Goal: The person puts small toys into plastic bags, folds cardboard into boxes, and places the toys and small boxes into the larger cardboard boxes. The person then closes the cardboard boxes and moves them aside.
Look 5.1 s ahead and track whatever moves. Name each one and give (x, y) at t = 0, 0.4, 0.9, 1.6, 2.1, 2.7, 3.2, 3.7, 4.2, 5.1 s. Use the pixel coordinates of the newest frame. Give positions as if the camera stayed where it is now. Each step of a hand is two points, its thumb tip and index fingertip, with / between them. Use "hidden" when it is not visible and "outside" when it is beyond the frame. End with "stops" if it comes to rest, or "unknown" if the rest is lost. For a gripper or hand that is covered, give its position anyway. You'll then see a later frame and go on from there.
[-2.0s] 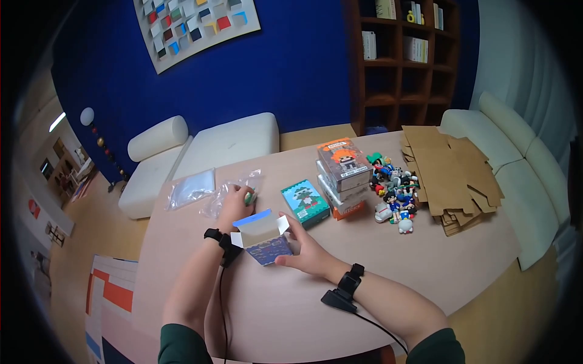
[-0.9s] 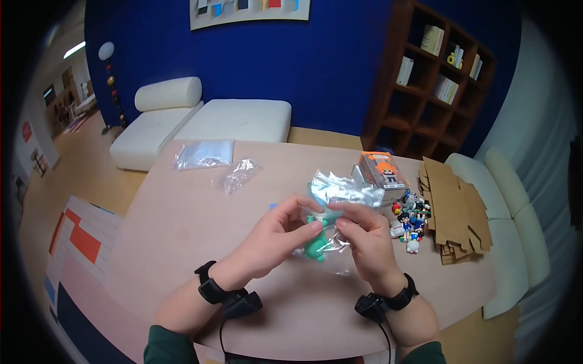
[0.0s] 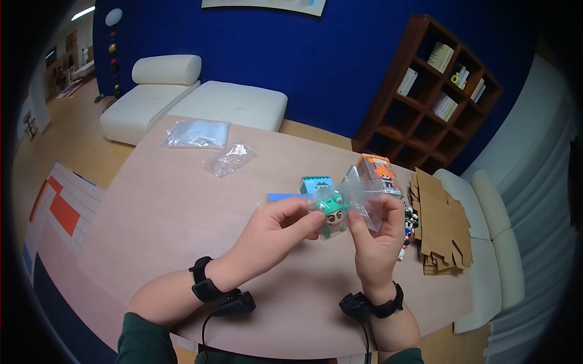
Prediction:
small blue patterned box: (284, 197) (284, 197) (285, 227) (297, 244) (278, 169) (287, 159) stops
green figurine in a plastic bag: (334, 212) (326, 213) (322, 212) (300, 230) hidden hidden hidden hidden hidden hidden
clear plastic bag: (230, 159) (230, 159) (230, 159) (230, 159) (230, 159) (230, 159) (232, 173) (320, 238) (307, 252) (299, 234)
left hand: (319, 215)/(324, 217) (314, 218)/(313, 222) (280, 204)/(279, 200) (297, 211)/(297, 216) (261, 141)/(265, 150) (270, 132)/(267, 137) (224, 181)/(221, 170) (305, 244)/(306, 246) (300, 241)/(305, 242) (295, 247)/(310, 201)
right hand: (348, 215)/(358, 199) (320, 231)/(335, 202) (324, 227)/(335, 206) (313, 230)/(312, 225) (301, 286)/(299, 271) (324, 290)/(328, 280) (323, 292)/(327, 278) (338, 225)/(345, 204) (322, 226)/(326, 217) (305, 247)/(303, 241)

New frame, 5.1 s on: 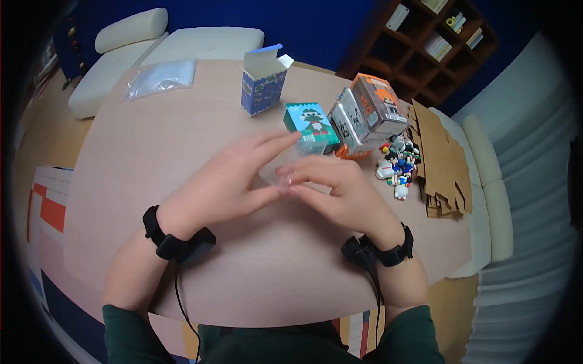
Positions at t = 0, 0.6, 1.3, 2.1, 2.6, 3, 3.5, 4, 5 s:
clear plastic bag: (285, 175) (287, 181) (288, 168) (278, 167) (284, 170) (284, 215) (288, 230) (290, 211) (278, 194)
white and red cat figurine: (384, 170) (384, 170) (367, 176) (340, 151) (327, 154) (313, 190) (299, 221) (291, 204) (273, 210)
left hand: (282, 191)/(297, 127) (294, 206)/(300, 171) (282, 185)/(288, 169) (272, 167)/(282, 158) (277, 174)/(286, 163) (291, 204)/(306, 189) (301, 204)/(315, 202) (287, 182)/(314, 174) (274, 165)/(273, 159)
right hand: (295, 191)/(292, 183) (309, 222)/(291, 195) (381, 181)/(378, 165) (354, 135)/(331, 135) (325, 153)/(322, 129) (311, 199)/(316, 184) (309, 202)/(315, 193) (320, 193)/(320, 183) (293, 168)/(288, 168)

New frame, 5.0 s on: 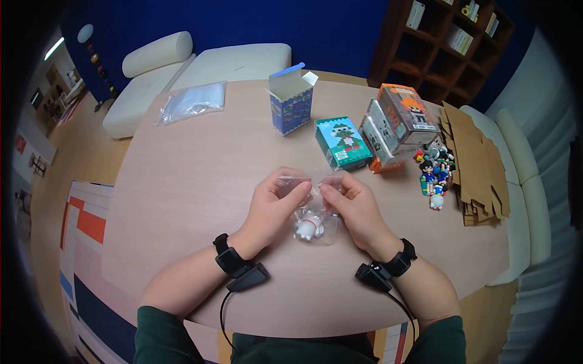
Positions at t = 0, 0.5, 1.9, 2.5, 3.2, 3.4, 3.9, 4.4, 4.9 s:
small blue patterned box: (291, 106) (291, 106) (291, 106) (291, 106) (291, 106) (291, 106) (302, 117) (298, 116) (290, 163)
clear plastic bag: (312, 211) (315, 218) (331, 184) (325, 187) (324, 185) (327, 189) (316, 197) (320, 196) (311, 211)
white and red cat figurine: (308, 227) (311, 233) (328, 193) (323, 199) (322, 184) (323, 187) (313, 199) (317, 197) (309, 215)
left hand: (306, 185)/(305, 178) (311, 189)/(304, 194) (322, 208)/(318, 180) (327, 211)/(318, 183) (301, 177)/(303, 182) (281, 132)/(263, 111) (299, 140)/(273, 101) (313, 129)/(284, 96) (289, 182)/(288, 156)
right hand: (324, 186)/(320, 186) (321, 194)/(319, 193) (338, 188)/(322, 176) (326, 194)/(319, 177) (333, 185)/(332, 165) (332, 188)/(329, 167) (318, 206)/(311, 185) (320, 205)/(313, 185) (315, 226)/(305, 205)

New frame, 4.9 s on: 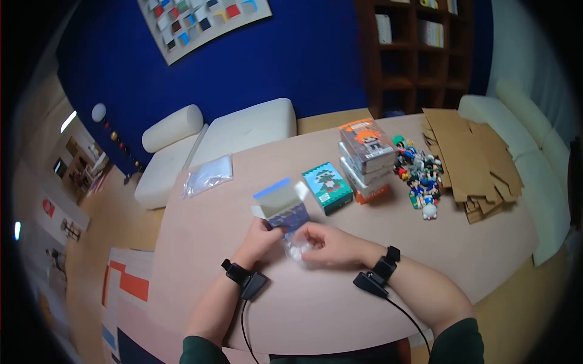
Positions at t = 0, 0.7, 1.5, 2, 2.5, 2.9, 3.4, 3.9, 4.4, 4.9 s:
small blue patterned box: (285, 213) (305, 241) (305, 231) (298, 224) (292, 230) (291, 231) (294, 229) (294, 233) (290, 232) (291, 218)
clear plastic bag: (299, 248) (283, 238) (304, 217) (299, 209) hidden hidden hidden hidden hidden hidden
left hand: (284, 228)/(282, 208) (304, 257)/(310, 237) (300, 244)/(276, 204) (291, 237)/(283, 206) (287, 236)/(284, 218) (288, 237)/(284, 220) (291, 236)/(270, 211) (281, 233)/(284, 219) (301, 241)/(294, 219) (275, 216)/(278, 206)
right hand: (303, 259)/(295, 244) (302, 244)/(290, 232) (307, 232)/(299, 209) (305, 222)/(301, 194) (298, 238)/(284, 214) (301, 239)/(288, 223) (305, 221)/(297, 212) (303, 226)/(300, 220) (299, 241)/(300, 227) (304, 249)/(295, 222)

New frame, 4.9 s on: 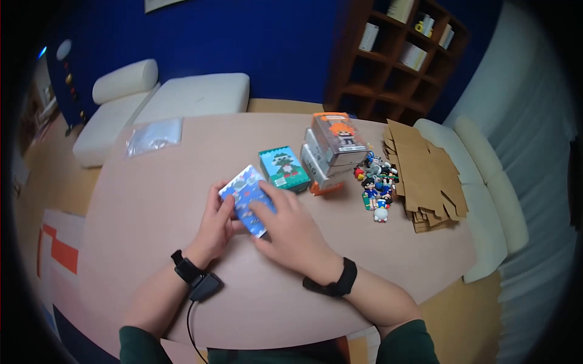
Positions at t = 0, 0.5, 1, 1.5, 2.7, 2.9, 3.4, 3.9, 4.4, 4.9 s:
small blue patterned box: (248, 198) (282, 165) (276, 173) stops
orange and brown toy box: (338, 138) (338, 138) (333, 137) (301, 147) (292, 159) stops
brown folding cardboard box: (425, 170) (425, 170) (425, 170) (425, 170) (425, 170) (423, 165) (432, 148) (479, 107) (239, 77) (135, 119)
left hand: (231, 194)/(232, 182) (245, 204)/(258, 196) (249, 208)/(262, 203) (251, 209)/(262, 204) (255, 215)/(264, 210) (258, 216)/(266, 210) (256, 217)/(265, 210) (256, 217)/(265, 209) (78, 129)/(107, 103) (89, 120)/(93, 117)
right hand: (260, 235)/(255, 204) (284, 193)/(286, 169) (330, 157)/(336, 133) (293, 184)/(292, 161) (397, 201)/(405, 168) (404, 216)/(410, 184) (471, 173)/(471, 167) (562, 171)/(557, 158) (426, 169)/(415, 151) (291, 194)/(312, 143)

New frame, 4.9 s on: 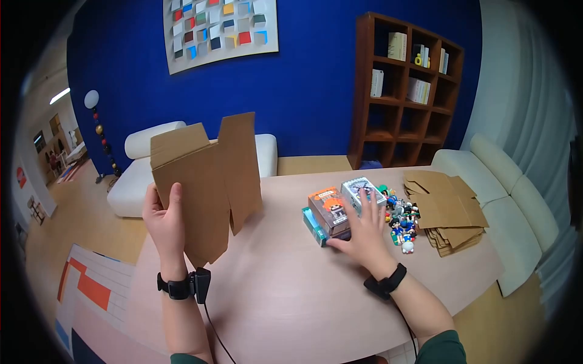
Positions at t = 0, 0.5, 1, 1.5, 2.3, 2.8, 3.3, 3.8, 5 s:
brown folding cardboard box: (211, 187) (227, 193) (249, 207) (263, 214) (267, 237) (266, 243) (267, 254) (268, 273) (235, 196)
left hand: (176, 185)/(175, 182) (193, 189)/(191, 183) (176, 202)/(176, 181) (171, 190)/(185, 183) (241, 239)/(240, 207) (253, 257)/(243, 219) (257, 239)/(244, 195) (274, 246)/(277, 230) (131, 188)/(166, 184)
right hand: (334, 239)/(346, 199) (323, 234)/(331, 200) (307, 221)/(338, 179) (330, 237)/(335, 186) (289, 258)/(286, 231) (301, 249)/(294, 230) (293, 315)/(273, 236) (280, 289)/(286, 270) (306, 232)/(292, 223)

